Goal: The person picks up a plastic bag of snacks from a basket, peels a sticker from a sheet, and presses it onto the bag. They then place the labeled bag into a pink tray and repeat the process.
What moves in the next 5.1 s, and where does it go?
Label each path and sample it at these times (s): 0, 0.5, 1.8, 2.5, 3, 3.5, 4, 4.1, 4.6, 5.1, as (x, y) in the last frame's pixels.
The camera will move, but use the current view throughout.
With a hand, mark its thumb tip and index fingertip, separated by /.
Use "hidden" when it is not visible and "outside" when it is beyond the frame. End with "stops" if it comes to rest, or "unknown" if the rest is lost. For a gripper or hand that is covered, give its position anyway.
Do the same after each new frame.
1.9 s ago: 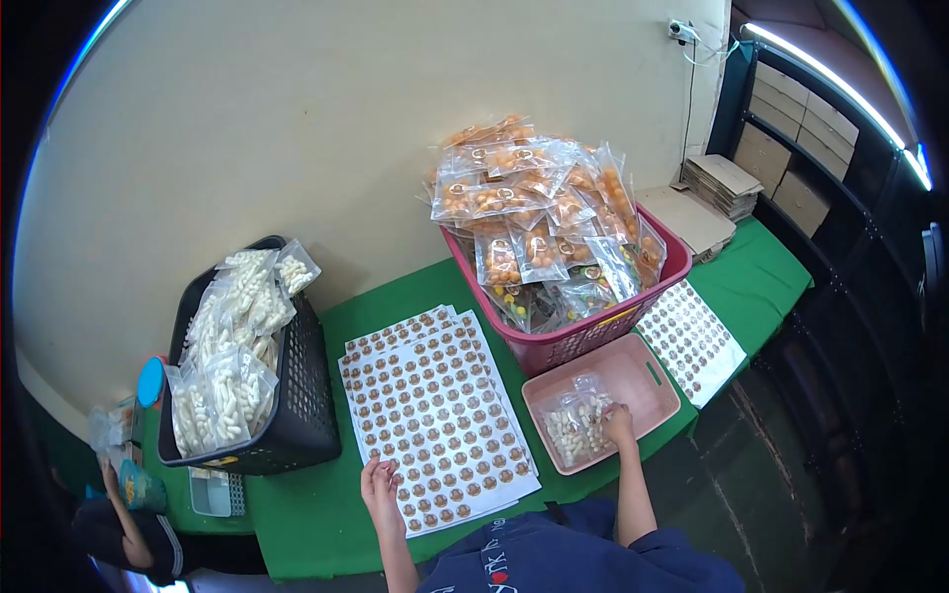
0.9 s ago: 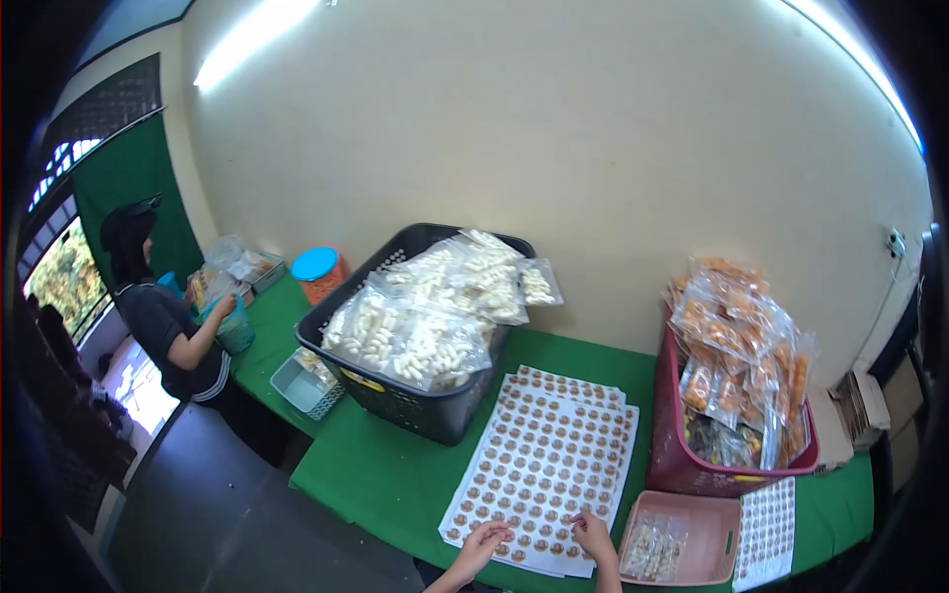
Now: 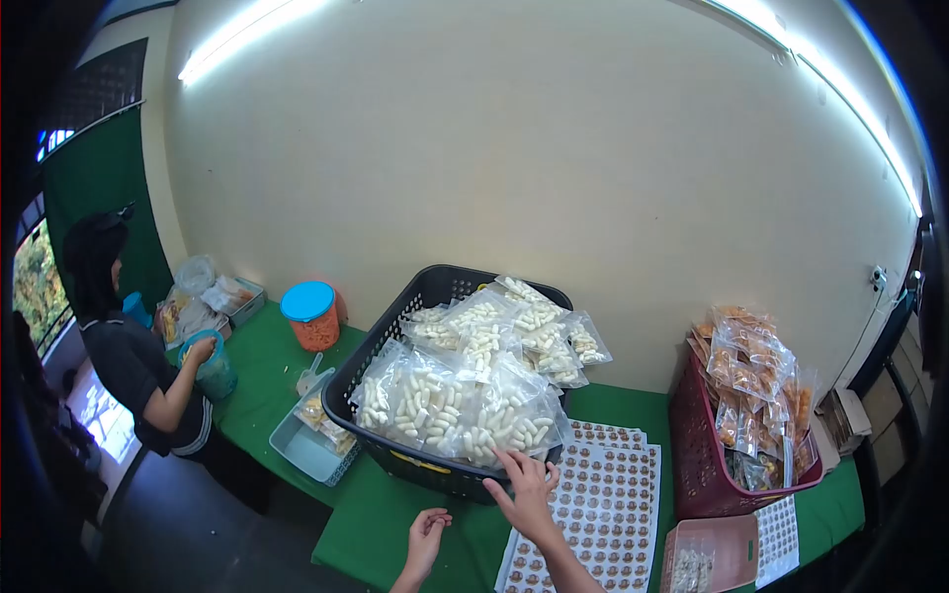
clear bag of white snacks: (506, 420) (507, 419) (578, 576) (514, 580) (516, 581) (518, 582) (516, 588) (517, 587) (536, 560) (511, 561)
round brown sticker: hidden hidden hidden hidden hidden hidden (581, 588) (581, 587) (602, 563) (516, 572)
left hand: (441, 519)/(445, 511) (408, 533)/(411, 526) (596, 588)/(587, 575) (533, 587)/(529, 578) (534, 585)/(525, 577) (539, 587)/(529, 578) outside/(529, 585) outside/(531, 584) (544, 567)/(546, 562) (497, 562)/(510, 567)
right hand: (488, 482)/(499, 452) (502, 471)/(497, 456) (597, 591)/(589, 588) outside outside/(581, 584) outside/(583, 591) (583, 592)/(584, 590) outside (604, 570)/(600, 557) (524, 572)/(520, 565)

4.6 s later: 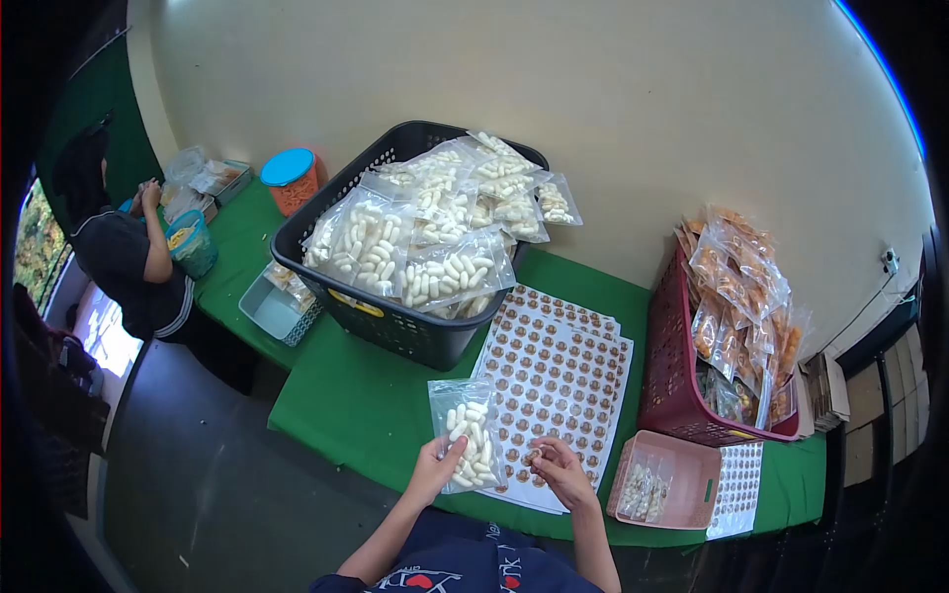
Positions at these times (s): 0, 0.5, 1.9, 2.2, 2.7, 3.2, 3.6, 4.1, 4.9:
clear bag of white snacks: (467, 434) (432, 427) (445, 395) (444, 400) (439, 396) stops
round brown sticker: (535, 452) (431, 439) (444, 402) stops
left hand: (465, 441)/(472, 437) (415, 425)/(431, 435) (434, 402)/(444, 403) (432, 400)/(445, 408) (427, 402)/(439, 407) (434, 409)/(442, 401) stops
right hand: (536, 461)/(535, 445) (438, 440)/(437, 431) (452, 406)/(467, 393) (457, 407)/(474, 396) (446, 408)/(463, 398) (446, 408)/(459, 401) (444, 407)/(459, 400) (445, 403)/(464, 400) (445, 398)/(463, 386)

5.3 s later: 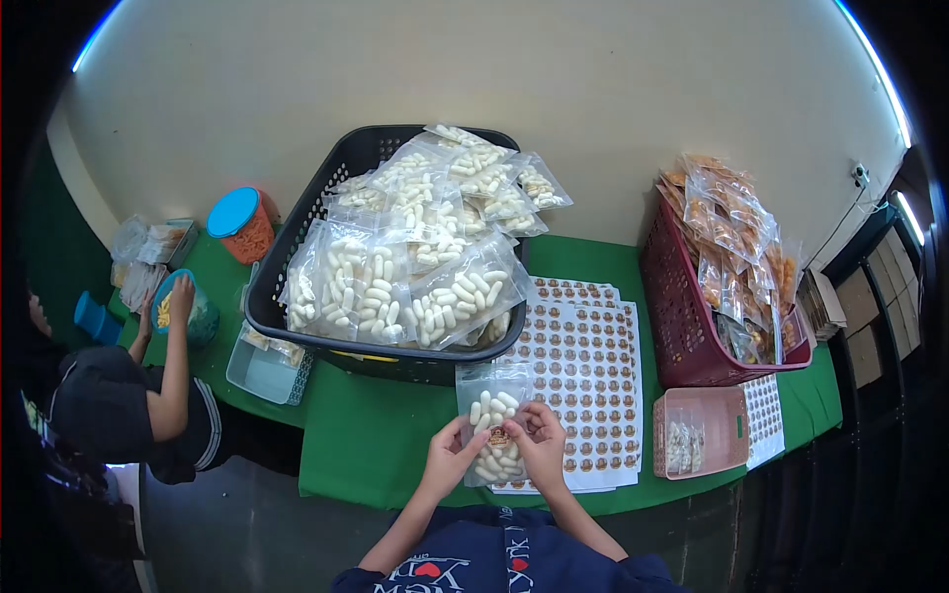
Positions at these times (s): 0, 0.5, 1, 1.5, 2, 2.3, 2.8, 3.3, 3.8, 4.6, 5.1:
clear bag of white snacks: (494, 424) (504, 422) (501, 417) (514, 425) (501, 438) (498, 441) (493, 442) (494, 444) (499, 434) (496, 446) (505, 488)
round brown sticker: (498, 436) (505, 434) (504, 428) (506, 438) (502, 454) (500, 460) (497, 460) (499, 459) (501, 446) hidden hidden
left hand: (485, 433)/(486, 419) (495, 437)/(496, 432) (504, 439)/(499, 420) (501, 448)/(501, 432) (482, 430)/(487, 420) (481, 427)/(483, 425) (487, 429)/(484, 424) (488, 432)/(486, 428) (470, 423)/(475, 417) (502, 451)/(485, 416) (479, 449)/(483, 445)
right hand: (506, 424)/(517, 409) (512, 429)/(531, 405) (513, 431)/(548, 388) (511, 434)/(521, 402) (501, 452)/(502, 429) (503, 441)/(502, 425) (499, 428)/(498, 424) (499, 429)/(500, 426) (522, 416)/(514, 410) (486, 461)/(487, 441) (515, 449)/(513, 447)

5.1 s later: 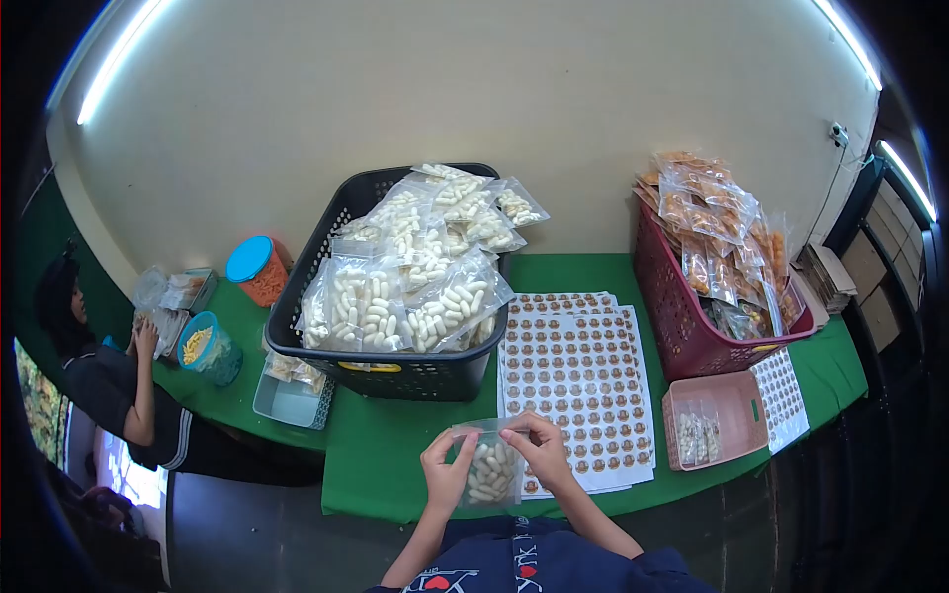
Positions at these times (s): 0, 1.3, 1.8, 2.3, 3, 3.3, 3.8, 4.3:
clear bag of white snacks: (489, 464) (645, 422) (736, 421) (717, 429) stops
clear bag of white snacks: (454, 305) (454, 305) (454, 305) (454, 305) (454, 305) (454, 305) (501, 296) (514, 456)
left hand: (471, 437)/(475, 434) (649, 440)/(642, 430) (672, 446)/(663, 432) (665, 453)/(658, 444) (505, 441)/(508, 431) (423, 470)/(430, 460) (379, 485)/(384, 478) (486, 483)/(475, 452)
right hand: (505, 435)/(503, 434) (656, 435)/(651, 414) (737, 422)/(746, 414) (719, 431)/(726, 422) (630, 388)/(629, 379) (523, 345)/(523, 313) (562, 321)/(571, 295) (545, 437)/(548, 426)

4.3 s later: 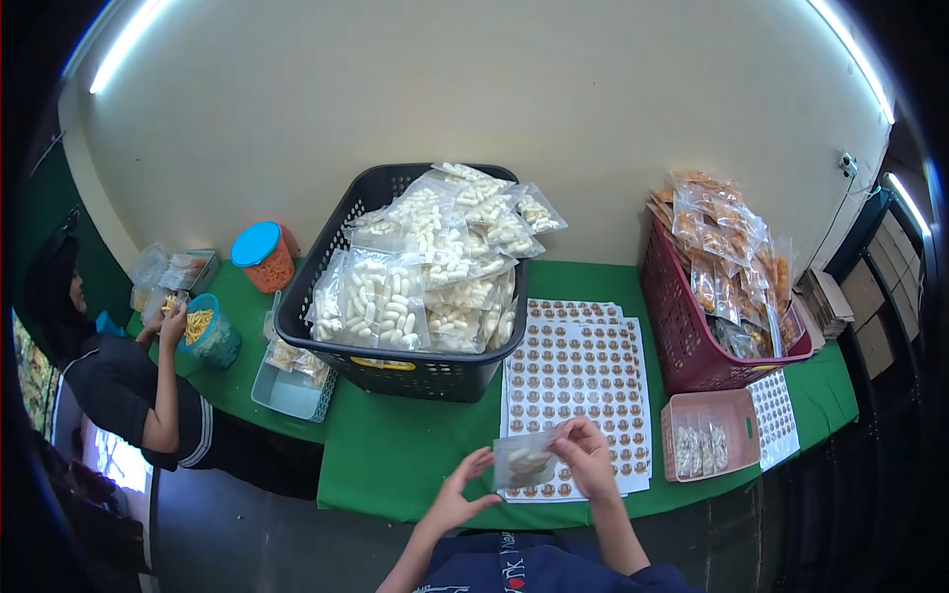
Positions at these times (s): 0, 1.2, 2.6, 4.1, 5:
clear bag of white snacks: (526, 460) (429, 443) (515, 431) (510, 427) (503, 433)
round brown sticker: hidden (565, 488) (517, 442) (514, 433) (505, 443)
left hand: (498, 486)/(488, 454) (436, 458)/(427, 445) (508, 441)/(508, 428) (509, 440)/(504, 418) (503, 447)/(501, 425)
right hand: (560, 443)/(563, 432) (563, 492)/(570, 483) (532, 439)/(542, 421) (526, 434)/(536, 411) (513, 445)/(519, 443)

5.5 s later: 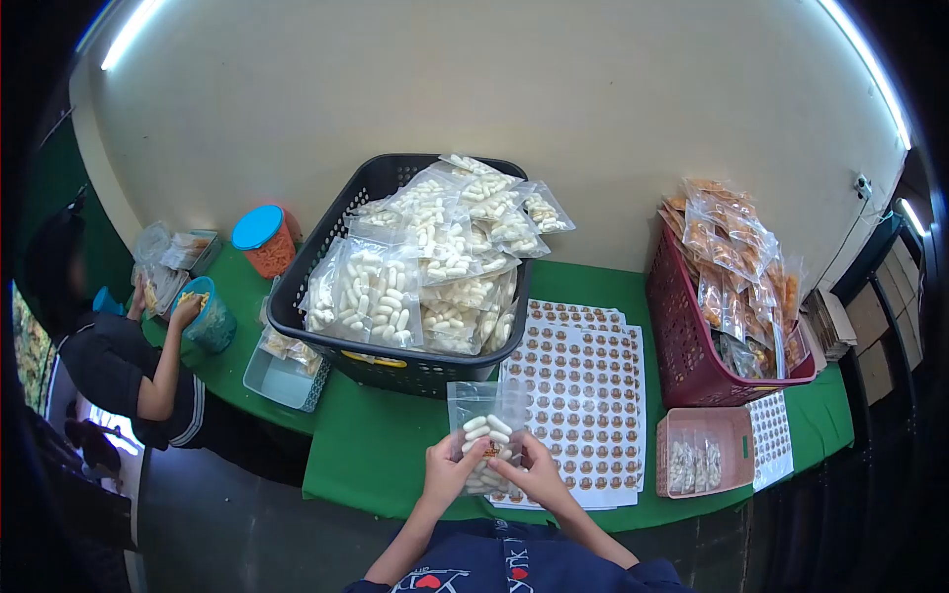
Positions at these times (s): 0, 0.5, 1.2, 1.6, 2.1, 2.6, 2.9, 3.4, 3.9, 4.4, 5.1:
clear bag of white snacks: (488, 437) (496, 439) (497, 425) (496, 425) (496, 422) (508, 426) (501, 422) (499, 453) (496, 453) (491, 447) (477, 431)
round brown sticker: (491, 451) (497, 449) (501, 436) (498, 434) (502, 429) (508, 438) (502, 440) (501, 460) (495, 460) (493, 457) (476, 442)
left hand: (483, 443)/(481, 424) (491, 448)/(490, 427) (493, 436)/(494, 419) (486, 431)/(490, 420) (494, 436)/(494, 413) (501, 431)/(503, 421) (491, 427)/(488, 415) (495, 427)/(497, 421) (492, 431)/(491, 429) (480, 426)/(476, 424) (452, 418)/(451, 401)
right hand: (490, 462)/(500, 447) (507, 451)/(510, 446) (504, 430)/(506, 424) (505, 433)/(504, 419) (504, 439)/(506, 425) (510, 430)/(512, 419) (507, 433)/(507, 426) (506, 426)/(504, 425) (502, 429)/(504, 427) (504, 423)/(507, 422) (512, 422)/(511, 420)

